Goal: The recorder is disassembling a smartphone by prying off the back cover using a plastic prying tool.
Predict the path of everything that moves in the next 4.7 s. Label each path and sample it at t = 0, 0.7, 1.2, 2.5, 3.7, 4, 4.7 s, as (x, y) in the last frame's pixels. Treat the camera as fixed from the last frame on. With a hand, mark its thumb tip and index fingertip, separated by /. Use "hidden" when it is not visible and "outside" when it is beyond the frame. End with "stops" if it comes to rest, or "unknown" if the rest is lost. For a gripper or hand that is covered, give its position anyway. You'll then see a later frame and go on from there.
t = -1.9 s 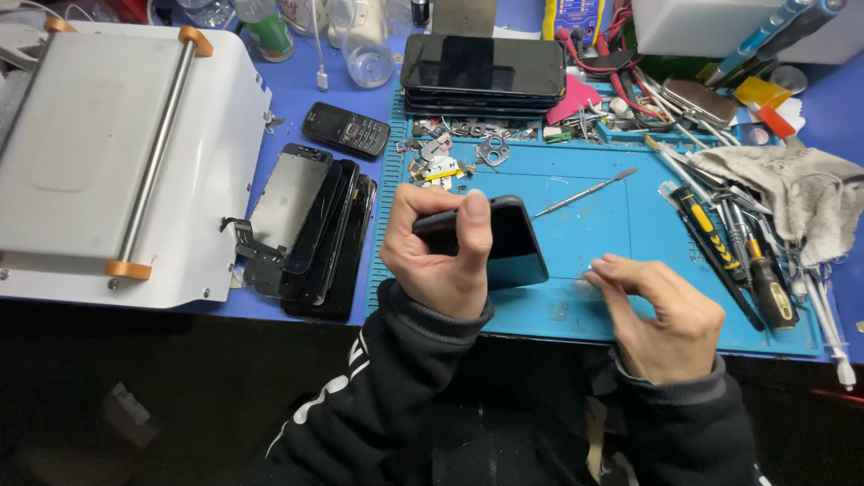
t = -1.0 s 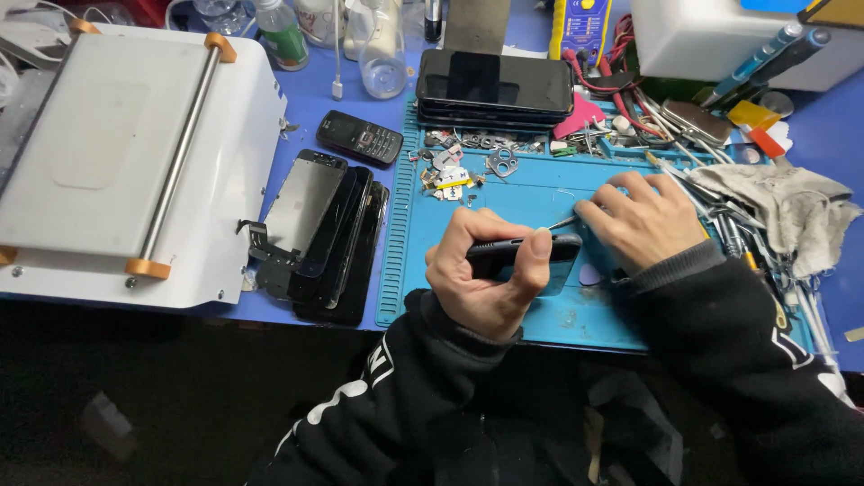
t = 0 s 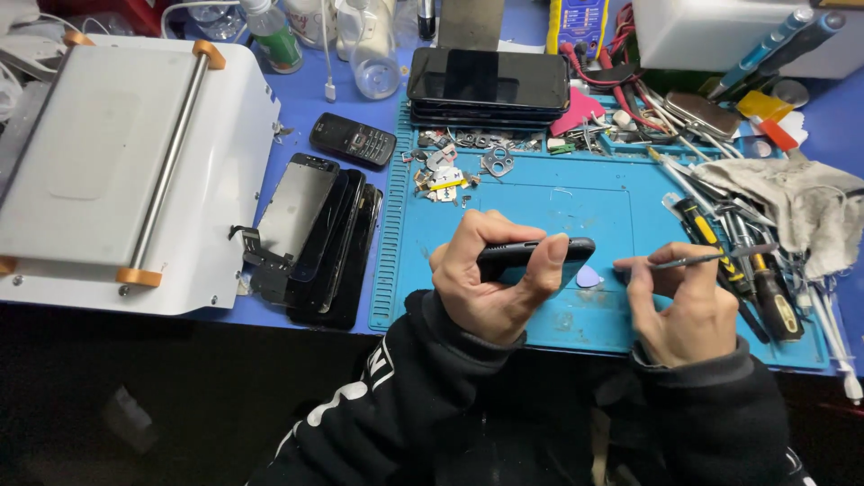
dark smartphone: (535, 262) (520, 253) (508, 252) (528, 255) (533, 260) (531, 261) (553, 272)
metal spudger: (695, 259) (713, 351) (657, 340) (655, 354) (678, 373) (676, 372) (689, 383)
left hand: (567, 244)/(528, 238) (546, 223)/(512, 223) (522, 214)/(493, 218) (559, 227)/(520, 232) (564, 233)/(527, 238) (563, 231)/(525, 238) (592, 257)/(546, 259)
right hand: (634, 266)/(668, 256) (636, 274)/(673, 286) (599, 266)/(619, 291) (594, 274)/(644, 290) (607, 280)/(651, 304) (608, 287)/(644, 303) (631, 296)/(642, 314)

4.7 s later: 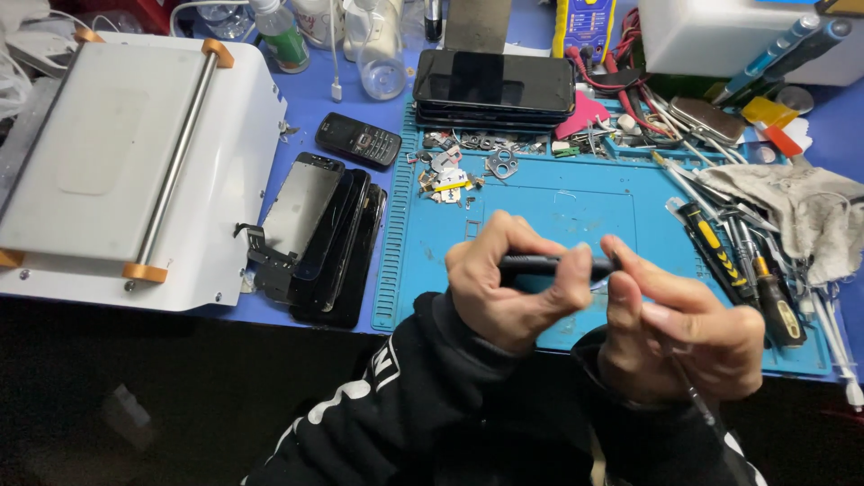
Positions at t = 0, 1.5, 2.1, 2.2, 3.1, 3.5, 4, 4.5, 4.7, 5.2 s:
dark smartphone: (551, 271) (551, 264) (546, 262) (546, 257) (534, 261) (531, 270) (539, 267) (543, 263) (544, 262) (556, 260)
metal spudger: (686, 382) (696, 376) (699, 382) (698, 374) (691, 367) (741, 360) (733, 380) (670, 379) (667, 381) (711, 374)
left hand: (590, 256)/(544, 259) (586, 245)/(542, 257) (583, 245)/(537, 252) (582, 239)/(539, 246) (564, 233)/(527, 239) (565, 246)/(525, 253) (572, 247)/(529, 255) (578, 247)/(533, 252) (577, 246)/(533, 250) (595, 250)/(551, 248)
right hand: (629, 297)/(639, 314) (625, 290)/(657, 322) (620, 293)/(652, 313) (619, 283)/(653, 303) (610, 273)/(654, 298) (622, 292)/(671, 309) (619, 286)/(672, 307) (603, 285)/(639, 301) (599, 257)/(632, 294) (618, 268)/(670, 291)

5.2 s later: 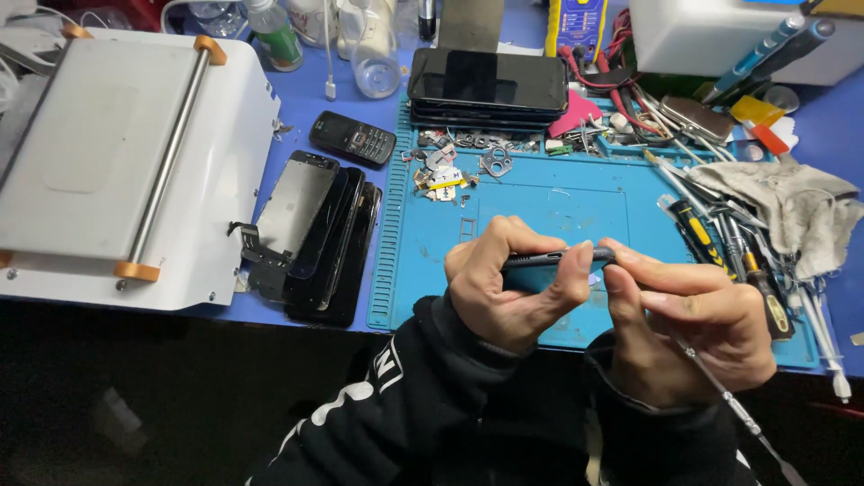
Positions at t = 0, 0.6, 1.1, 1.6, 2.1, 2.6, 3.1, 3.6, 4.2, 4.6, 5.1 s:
dark smartphone: (553, 261) (569, 278) (564, 269) (557, 260) (558, 262) (562, 264) (562, 265) (558, 277) (537, 263) (551, 267) (554, 270)
metal spudger: (707, 374) (718, 387) (735, 381) (698, 382) (680, 396) (721, 384) (688, 392) (732, 371) (654, 257) (633, 255) (622, 251)
left hand: (592, 251)/(548, 248) (614, 268)/(564, 267) (609, 263)/(560, 259) (595, 251)/(553, 250) (596, 252)/(546, 259) (602, 257)/(552, 258) (620, 273)/(550, 254) (624, 288)/(556, 263) (602, 268)/(532, 249) (613, 280)/(544, 250) (613, 285)/(549, 254)
right hand: (614, 269)/(667, 291) (621, 275)/(664, 318) (624, 285)/(684, 300) (632, 304)/(653, 315) (647, 339)/(651, 324) (623, 278)/(676, 319) (617, 301)/(662, 323) (651, 278)/(701, 292) (676, 286)/(692, 274) (634, 279)/(631, 241) (606, 292)/(605, 270)

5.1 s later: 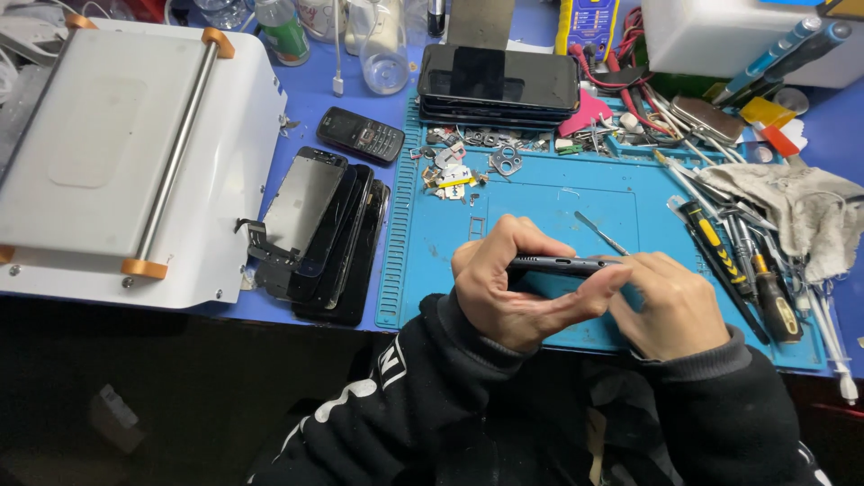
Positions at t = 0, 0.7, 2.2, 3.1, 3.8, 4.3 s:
dark smartphone: (562, 267) (562, 269) (583, 262) stops
purple plastic pry pick: hidden (613, 264) (658, 278) stops
left hand: (621, 283)/(556, 251) (623, 284)/(555, 252) (631, 265)/(574, 249) (618, 246)/(593, 244) (623, 249)/(592, 253) (616, 247)/(584, 260)
right hand: (610, 290)/(609, 269) (619, 283)/(619, 250) (656, 286)/(686, 291) (649, 282)/(682, 292) (645, 271)/(676, 287) (646, 275)/(681, 287)

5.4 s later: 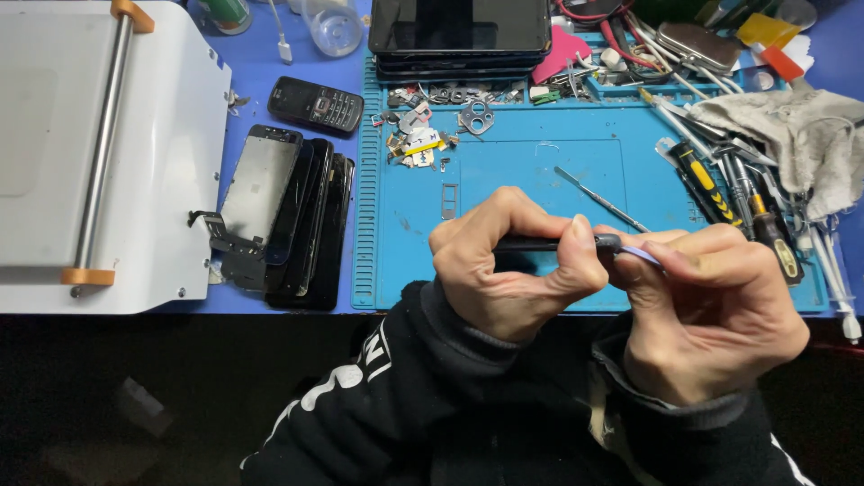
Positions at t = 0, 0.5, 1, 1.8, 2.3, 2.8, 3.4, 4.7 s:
dark smartphone: (551, 244) (558, 249) (559, 253) (555, 254) (554, 249) (575, 252) (576, 244) (628, 239)
purple plastic pry pick: (640, 254) (643, 255) (634, 254) (634, 253) (640, 251) (650, 252) (626, 248) (693, 243)
left hand: (589, 221)/(553, 241) (595, 223)/(557, 245) (596, 228)/(563, 244) (594, 228)/(556, 247) (592, 229)/(559, 246) (617, 228)/(575, 251) (554, 224)/(578, 228) (606, 249)/(596, 229)
right hand: (621, 247)/(661, 272) (633, 257)/(666, 270) (637, 256)/(657, 271) (633, 250)/(663, 271) (639, 250)/(664, 263) (655, 248)/(680, 269) (624, 239)/(645, 243) (689, 253)/(725, 240)

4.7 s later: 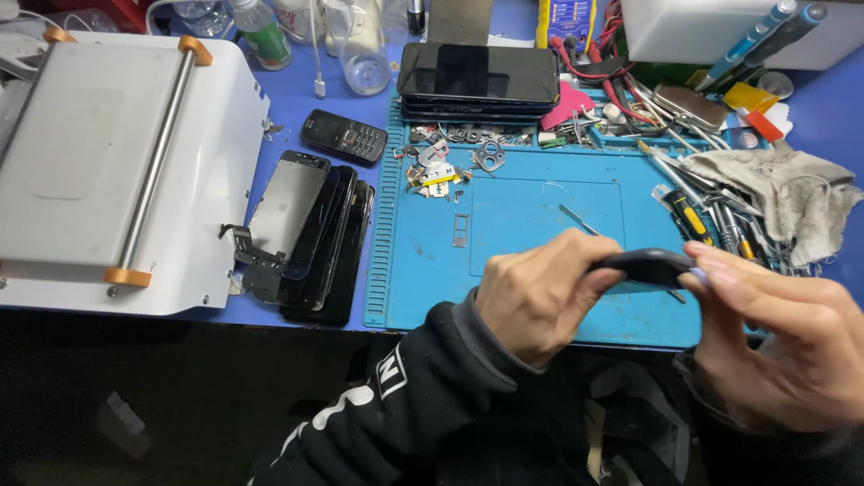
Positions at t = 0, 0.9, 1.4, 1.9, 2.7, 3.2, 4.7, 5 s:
dark smartphone: (640, 267) (513, 279) (515, 284) (516, 281) (509, 285) (507, 287) stops
purple plastic pry pick: (698, 275) (596, 299) (601, 297) (609, 299) (608, 298) (606, 294) (610, 299) (608, 304)
left hand: (620, 275)/(610, 257) (586, 276)/(561, 286) (588, 279)/(562, 288) (590, 277)/(560, 292) (590, 284)/(565, 301) (592, 284)/(564, 296) (595, 289)/(569, 301) (588, 291)/(563, 311)
right hand: (694, 285)/(727, 274) (586, 298)/(610, 308) (593, 297)/(613, 309) (598, 293)/(622, 312) (601, 299)/(618, 310) (599, 301)/(620, 302) (608, 302)/(626, 302) (608, 304)/(628, 310)

